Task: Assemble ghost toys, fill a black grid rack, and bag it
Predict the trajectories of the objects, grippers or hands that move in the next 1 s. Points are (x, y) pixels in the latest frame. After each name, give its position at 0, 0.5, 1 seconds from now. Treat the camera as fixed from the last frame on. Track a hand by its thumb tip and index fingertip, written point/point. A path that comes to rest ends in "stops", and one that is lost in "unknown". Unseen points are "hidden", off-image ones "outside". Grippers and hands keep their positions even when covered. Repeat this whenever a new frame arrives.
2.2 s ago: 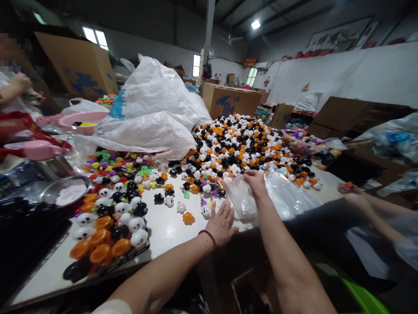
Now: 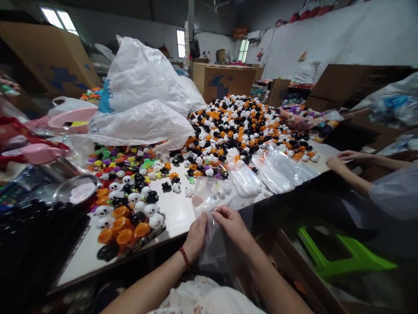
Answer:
clear plastic bag: (212, 218) (211, 234) (212, 242)
left hand: (205, 212)/(213, 216) (201, 215)/(205, 215) (204, 218)/(206, 226)
right hand: (213, 211)/(212, 211) (205, 222)/(217, 227) (210, 226)/(221, 230)

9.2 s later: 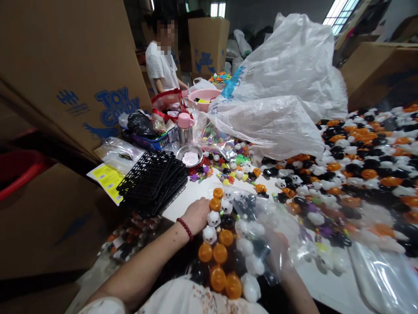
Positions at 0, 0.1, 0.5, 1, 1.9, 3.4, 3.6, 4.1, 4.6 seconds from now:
clear plastic bag: (268, 229) (270, 230) (268, 214) (236, 188) (237, 186) (238, 186) (238, 183) (241, 182) (245, 183)
black grid rack filled with ghost toys: (225, 249) (226, 248) (226, 248) (236, 248) (245, 247) (244, 248) (244, 247) (245, 247) (240, 248)
left hand: (211, 210)/(211, 213) (209, 210)/(209, 213) (207, 207)/(208, 208) (199, 208)/(203, 206) (217, 213)/(224, 213) (216, 213)/(221, 216) (217, 215)/(221, 215) stops

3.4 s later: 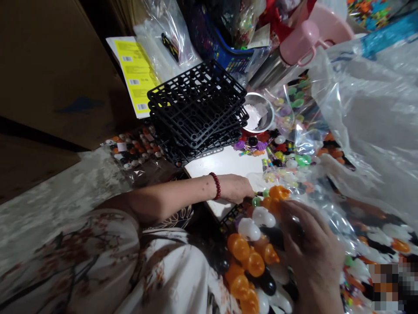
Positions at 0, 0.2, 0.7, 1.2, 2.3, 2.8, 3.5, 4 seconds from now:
clear plastic bag: (313, 205) (317, 202) (323, 204) (327, 210) (355, 230) (340, 217) (343, 204) (332, 211)
black grid rack filled with ghost toys: (256, 255) (256, 253) (256, 253) (250, 250) (243, 240) (247, 234) (245, 233) (243, 232)
left hand: (240, 199)/(243, 204) (240, 200)/(243, 203) (245, 201)/(247, 201) (243, 200)/(245, 201) (245, 198)/(243, 199) (260, 185)/(267, 169) (284, 187)/(275, 187) (267, 200)/(260, 203)
right hand: (285, 213)/(280, 204) (284, 213)/(279, 204) (283, 211)/(280, 202) (285, 210)/(278, 204) (317, 212)/(299, 201) (333, 258)/(338, 247) (329, 251)/(321, 243) (322, 269)/(315, 272)

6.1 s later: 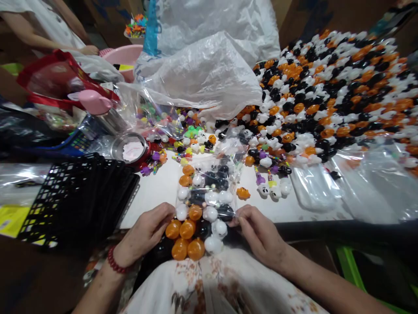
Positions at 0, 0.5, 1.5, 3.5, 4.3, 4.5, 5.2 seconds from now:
clear plastic bag: (210, 181) (207, 195) (193, 213) (213, 182) (213, 183) (215, 182) (218, 192)
black grid rack filled with ghost toys: (199, 215) (201, 213) (199, 211) (212, 178) (212, 178) (213, 178) (215, 183)
small white paper label: hidden hidden hidden hidden hidden (116, 142) (212, 179)
left hand: (170, 218)/(174, 222) (160, 232)/(166, 237) (155, 268)/(158, 277) unknown
right hand: (244, 222)/(239, 226) (239, 247)/(242, 255) (233, 267)/(238, 278) (229, 205)/(223, 203) (228, 205)/(222, 204) (228, 202)/(223, 199) (220, 175)/(218, 181)

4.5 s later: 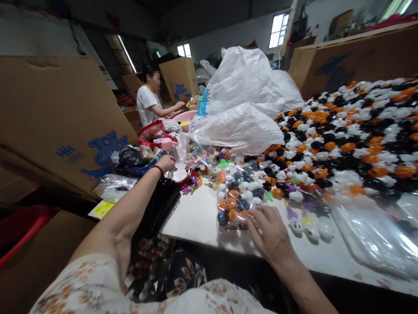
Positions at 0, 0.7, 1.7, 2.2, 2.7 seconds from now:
clear plastic bag: (239, 199) (241, 206) (235, 207) (172, 277) outside
black grid rack filled with ghost toys: (239, 199) (239, 203) (236, 209) (173, 282) outside
small white paper label: (175, 166) (236, 195) (234, 204) hidden hidden
left hand: (180, 163)/(178, 165) (242, 208)/(243, 210) (217, 203)/(219, 203) unknown
right hand: (249, 218)/(245, 214) (242, 191)/(241, 197) (256, 214)/(255, 217) unknown

